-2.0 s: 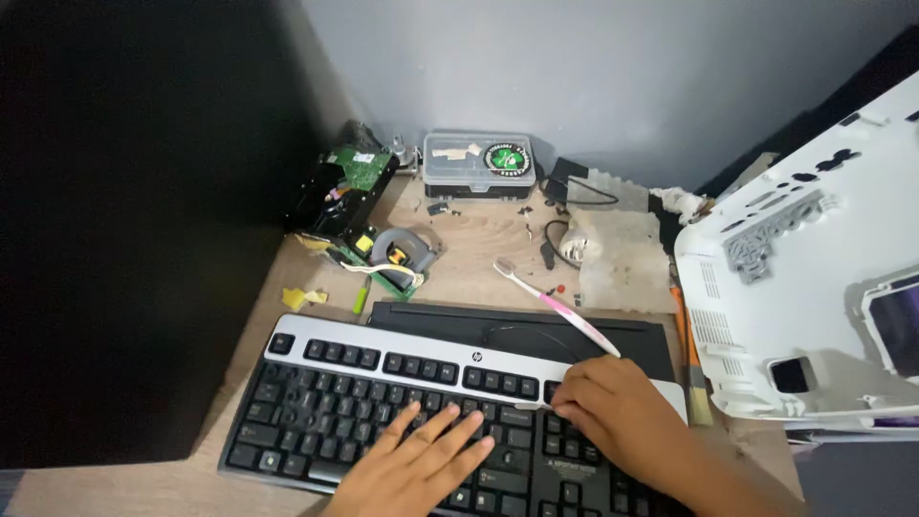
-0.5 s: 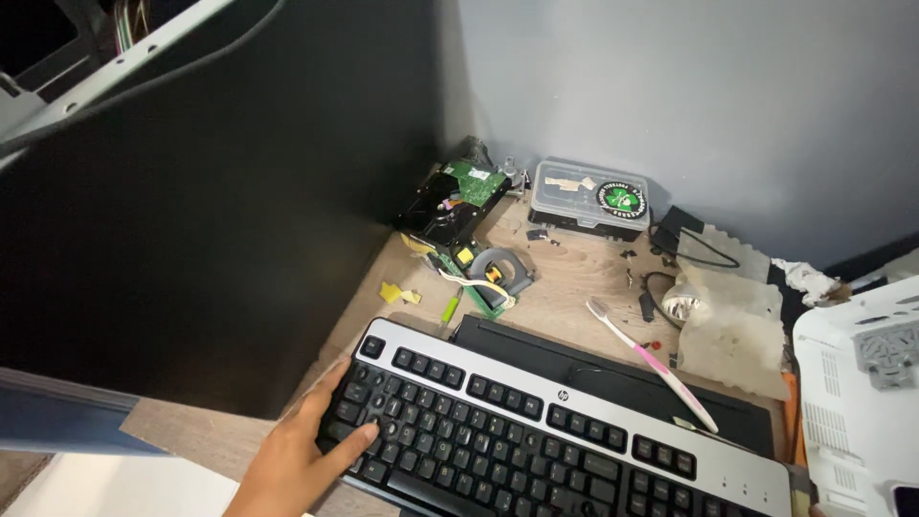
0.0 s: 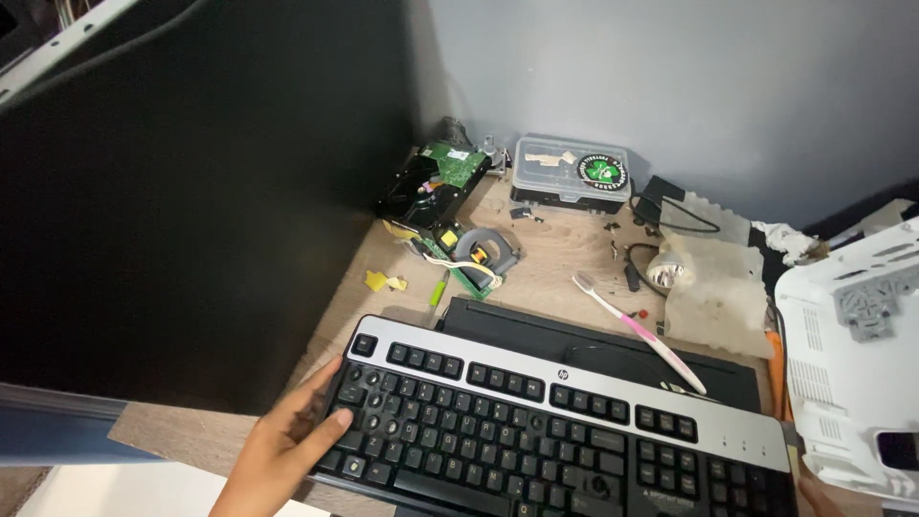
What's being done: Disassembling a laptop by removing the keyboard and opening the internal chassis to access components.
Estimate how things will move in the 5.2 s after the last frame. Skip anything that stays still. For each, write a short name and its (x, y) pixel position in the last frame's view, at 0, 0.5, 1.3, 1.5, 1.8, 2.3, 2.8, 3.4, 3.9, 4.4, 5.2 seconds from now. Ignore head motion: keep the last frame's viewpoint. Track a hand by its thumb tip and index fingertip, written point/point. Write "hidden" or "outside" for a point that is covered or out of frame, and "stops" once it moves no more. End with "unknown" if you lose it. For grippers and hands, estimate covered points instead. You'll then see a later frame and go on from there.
black and silver HP keyboard: (553, 438) (623, 404) (597, 329) (603, 317) (659, 137) (620, 118) (623, 110) stops
pink and white toothbrush: (640, 332) (640, 332) (640, 332) (640, 332) (640, 332) (640, 332) (640, 332) (683, 301) (678, 314) (685, 302) (690, 297)
green pen and black pen bunch: (438, 293) (438, 293) (438, 293) (438, 293) (438, 293) (438, 293) (438, 293) (438, 293) (438, 293) (438, 293) (422, 334)
left hand: (345, 417)/(341, 361) (328, 370)/(338, 337) (390, 286)/(384, 266) (384, 273)/(378, 258) (422, 78)/(396, 46) (445, 68)/(426, 49) (523, 176)/(484, 114) (581, 438)/(596, 377) (578, 437)/(595, 386) (577, 438)/(596, 386) (427, 386)/(416, 362)

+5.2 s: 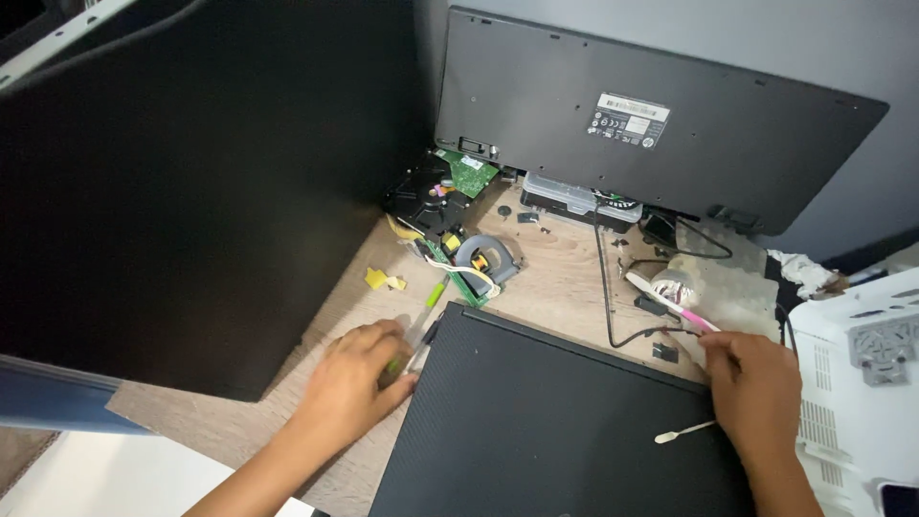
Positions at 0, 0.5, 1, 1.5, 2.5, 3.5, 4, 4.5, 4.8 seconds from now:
green pen and black pen bunch: (416, 330) (370, 309) (376, 295) (363, 311) stops
double-ended metal pry tool: (699, 427) (699, 427) (699, 427) (699, 427) (699, 427) (701, 446) outside outside outside
green circuit board with blower fan: (471, 267) (471, 267) (471, 267) (471, 267) (489, 238) (511, 237) stops
left hand: (414, 381)/(405, 357) (360, 330)/(345, 332) (370, 331)/(367, 296) (441, 386)/(440, 347) (415, 390)/(423, 370) (414, 397)/(422, 374) (420, 393)/(426, 367) (404, 420)/(419, 389) (390, 478)/(425, 463)
right hand: (714, 346)/(701, 342) (713, 344)/(697, 343) (709, 345)/(697, 344) (728, 356)/(719, 343) (493, 265)/(497, 192) (686, 453)/(695, 446) outside outside outside

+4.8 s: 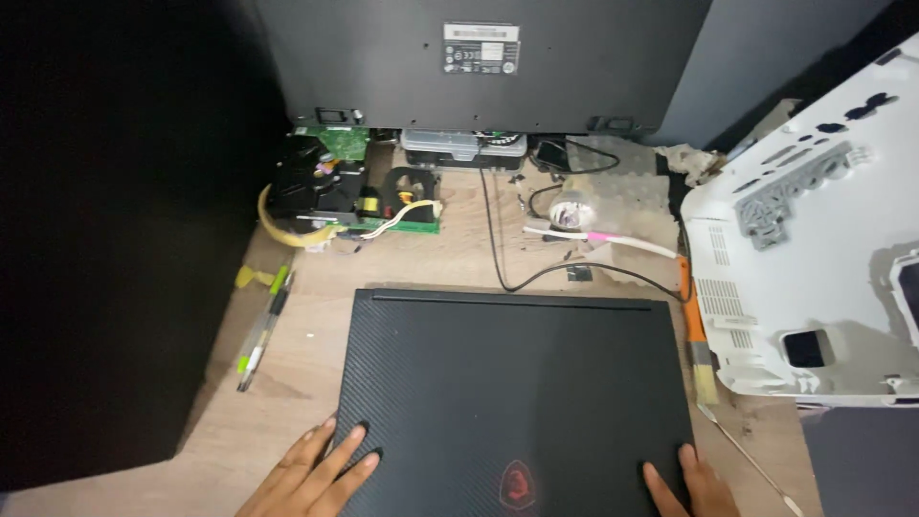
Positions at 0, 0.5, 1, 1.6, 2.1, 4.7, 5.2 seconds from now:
black laptop: (514, 416) (505, 455) (548, 452) (547, 272) (546, 269) (513, 443) (489, 406)
green pen and black pen bunch: (264, 327) (264, 327) (264, 327) (264, 327) (264, 327) (255, 269) (242, 312)
left hand: (340, 485)/(372, 457) outside/(366, 516) outside/(309, 480) (359, 293)/(334, 264) (375, 308)/(349, 267) (313, 331)/(311, 304) (328, 390)/(333, 337)

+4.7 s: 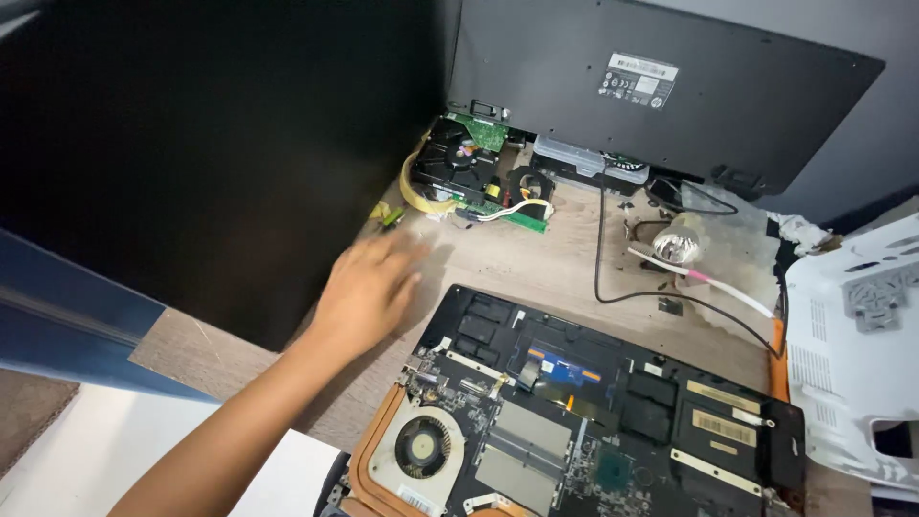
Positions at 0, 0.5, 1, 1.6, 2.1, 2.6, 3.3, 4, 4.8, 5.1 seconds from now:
black laptop: (574, 438) (557, 400) (549, 416) (563, 390) (562, 385) (569, 379) stops
green pen and black pen bunch: (391, 220) (378, 246) stops
small black laptop speaker: hidden hidden hidden hidden hidden hidden (751, 324) (790, 314) (778, 326) (778, 326)
left hand: (423, 285)/(426, 262) (427, 336)/(434, 296) (421, 341)/(436, 306) (453, 321)/(453, 287) (511, 346)/(517, 291) (511, 345)/(515, 297) (494, 312)/(498, 305) (492, 298)/(491, 300) (481, 276)/(480, 282) (455, 240)/(464, 254)

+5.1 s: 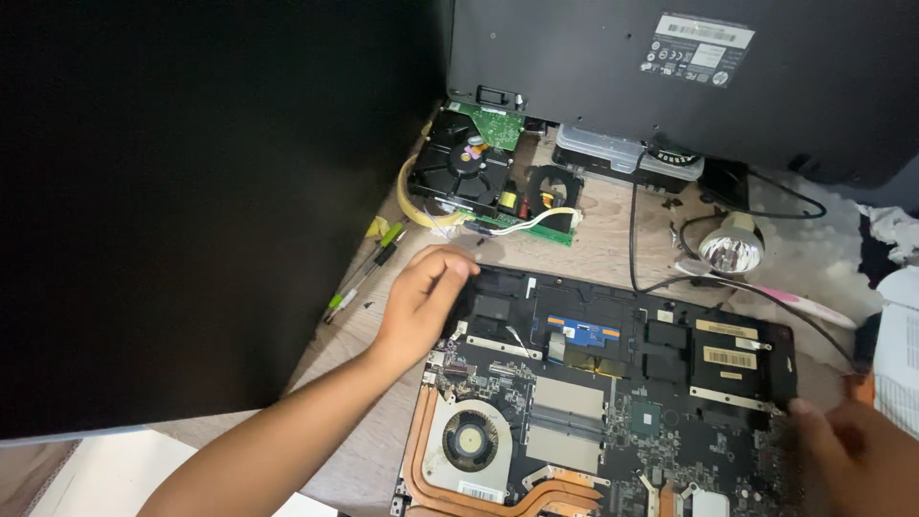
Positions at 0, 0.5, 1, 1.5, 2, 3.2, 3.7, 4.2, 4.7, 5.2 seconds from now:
double-ended metal pry tool: hidden hidden hidden hidden hidden outside outside outside (728, 437) (701, 406)
left hand: (463, 264)/(475, 276) (414, 247)/(443, 257) (422, 266)/(430, 220) (427, 261)/(439, 230) (475, 287)/(488, 277) (471, 282)/(483, 275) (471, 284)/(483, 278) (474, 279)/(485, 272) (592, 398)/(618, 400) (618, 409)/(632, 399)
right hand: (797, 405)/(808, 447) (732, 408)/(742, 414) (733, 413)/(736, 411) (739, 417)/(736, 413) (753, 429)/(746, 412) outside outside unknown

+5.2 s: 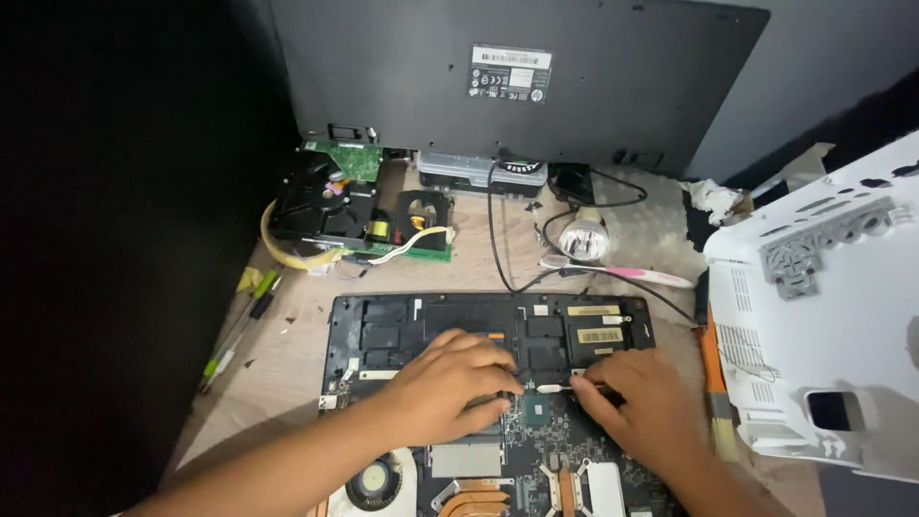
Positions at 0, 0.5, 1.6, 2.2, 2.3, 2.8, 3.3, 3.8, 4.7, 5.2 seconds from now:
double-ended metal pry tool: (572, 386) (574, 396) (575, 395) (587, 388) (585, 382) (569, 388) (560, 391) (709, 336) (567, 389) (563, 393)
right hand: (578, 385)/(589, 388) (586, 391)/(591, 396) (589, 389)/(590, 396) (594, 386)/(600, 386) (596, 383)/(603, 383) (589, 395)/(580, 384) (576, 405)/(565, 383) (703, 346)/(714, 338) (582, 398)/(570, 377) (580, 405)/(567, 384)

